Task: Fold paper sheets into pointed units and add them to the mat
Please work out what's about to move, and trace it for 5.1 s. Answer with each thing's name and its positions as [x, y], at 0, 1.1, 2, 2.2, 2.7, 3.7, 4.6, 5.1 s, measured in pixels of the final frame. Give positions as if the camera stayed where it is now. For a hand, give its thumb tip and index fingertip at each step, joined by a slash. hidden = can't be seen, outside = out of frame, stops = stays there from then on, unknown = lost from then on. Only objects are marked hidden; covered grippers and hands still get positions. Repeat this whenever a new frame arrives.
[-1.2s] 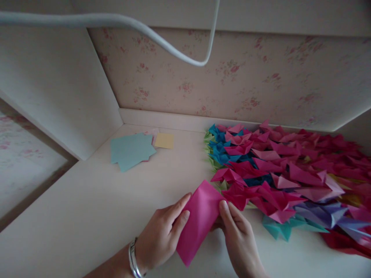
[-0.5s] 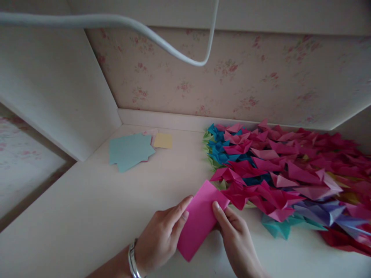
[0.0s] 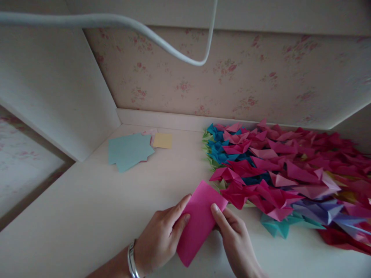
pink folded paper sheet: [200, 221] [194, 221] [195, 242] [195, 241] [197, 238] [198, 230] [193, 223] [195, 215]
left hand: [188, 217]/[196, 194] [185, 212]/[192, 190] [192, 225]/[202, 204] [190, 223]/[202, 203] [191, 228]/[202, 202] [190, 222]/[197, 195] [182, 213]/[189, 190] [184, 210]/[186, 187]
right hand: [211, 205]/[204, 218] [213, 206]/[205, 205] [206, 210]/[201, 201] [206, 209]/[200, 201] [208, 207]/[203, 201] [216, 200]/[211, 212] [201, 214]/[195, 233] [198, 215]/[195, 235]

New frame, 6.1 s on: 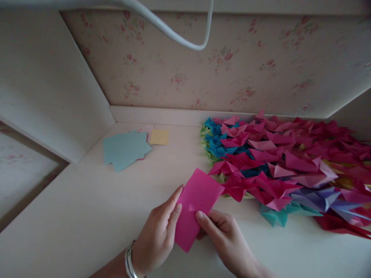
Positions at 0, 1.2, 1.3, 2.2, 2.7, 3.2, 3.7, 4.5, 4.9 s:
pink folded paper sheet: [195, 208] [199, 215] [197, 211] [198, 213] [197, 210] [197, 205] [195, 208] [209, 196] [207, 199]
left hand: [180, 206]/[185, 185] [184, 216]/[193, 193] [182, 213]/[189, 190] [182, 216]/[190, 192] [180, 213]/[188, 189] [179, 211]/[187, 189] [180, 209]/[185, 189] [187, 210]/[184, 195] [194, 216]/[187, 246]
right hand: [196, 210]/[194, 233] [215, 196]/[210, 213] [202, 207]/[198, 228] [207, 203]/[202, 221] [198, 214]/[196, 230] [191, 223]/[188, 235] [200, 214]/[189, 227] [189, 226]/[185, 244] [204, 207]/[199, 238]

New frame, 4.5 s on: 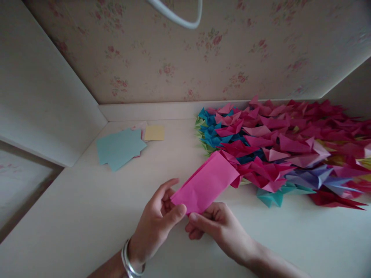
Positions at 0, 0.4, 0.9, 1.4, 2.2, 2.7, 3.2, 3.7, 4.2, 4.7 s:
pink folded paper sheet: [205, 185] [204, 188] [193, 193] [196, 193] [199, 194] [202, 192] [201, 191] [206, 200] [209, 199] [203, 193]
left hand: [184, 201]/[181, 187] [191, 206]/[186, 235] [185, 199]/[183, 197] [181, 196]/[181, 185] [183, 199]/[179, 181] [181, 198]/[182, 183] [173, 191]/[177, 184] [176, 195]/[180, 192] [176, 197]/[181, 193] [172, 193]/[176, 187]
right hand: [186, 216]/[184, 233] [200, 197]/[197, 226] [222, 174]/[218, 191] [225, 177]/[217, 174] [219, 179]/[219, 167] [223, 174]/[223, 165] [208, 190]/[205, 189] [188, 231]/[181, 214] [190, 221]/[184, 215] [189, 219]/[181, 213]

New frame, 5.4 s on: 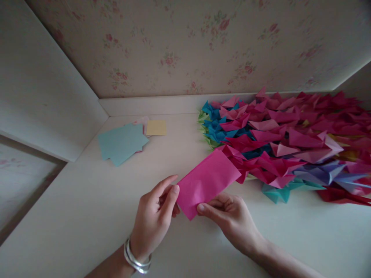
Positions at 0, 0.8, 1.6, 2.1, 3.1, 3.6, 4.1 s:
pink folded paper sheet: [206, 183] [203, 185] [202, 181] [204, 177] [204, 181] [211, 229] [189, 231]
left hand: [178, 189]/[179, 180] [178, 191]/[185, 188] [186, 193]/[189, 188] [188, 192]/[183, 182] [198, 205]/[192, 221] [178, 206]/[175, 218] [180, 191]/[180, 200]
right hand: [195, 205]/[200, 215] [191, 213]/[191, 221] [194, 204]/[194, 221] [201, 194]/[199, 214] [238, 167]/[236, 182] [220, 185]/[212, 180] [208, 218]/[197, 211]

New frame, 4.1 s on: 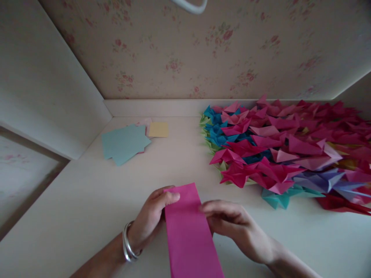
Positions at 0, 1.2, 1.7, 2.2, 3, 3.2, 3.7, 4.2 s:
pink folded paper sheet: [189, 232] [197, 189] [197, 187] [201, 188] [199, 188] stops
left hand: [181, 193]/[181, 201] [193, 203]/[194, 213] [187, 195]/[190, 204] [193, 203]/[192, 206] [194, 198]/[192, 191] [193, 198]/[195, 206] [192, 199]/[193, 202] [191, 194]/[194, 200]
right hand: [208, 220]/[198, 212] [209, 204]/[206, 212] [203, 206]/[201, 206] [211, 196]/[209, 205] [211, 193]/[214, 186] [208, 193]/[210, 179] [206, 194]/[205, 180] [205, 194]/[207, 179]

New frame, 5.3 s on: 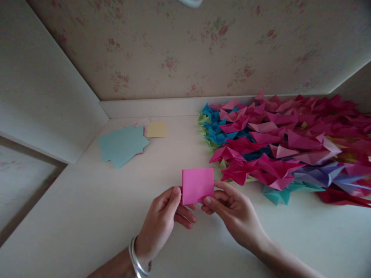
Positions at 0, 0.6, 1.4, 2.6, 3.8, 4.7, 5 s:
pink folded paper sheet: [198, 186] [195, 194] [190, 183] [189, 182] [189, 181] [188, 189] [188, 191]
left hand: [183, 186]/[192, 201] [188, 193]/[187, 189] [181, 192]/[183, 179] [189, 198]/[191, 194] [190, 199]/[190, 191] [193, 199]/[196, 206] [195, 200]/[196, 212]
right hand: [204, 197]/[201, 186] [207, 212]/[213, 178] [201, 212]/[195, 203] [206, 194]/[206, 202] [209, 194]/[213, 199] [207, 194]/[207, 190] [206, 195]/[207, 189]

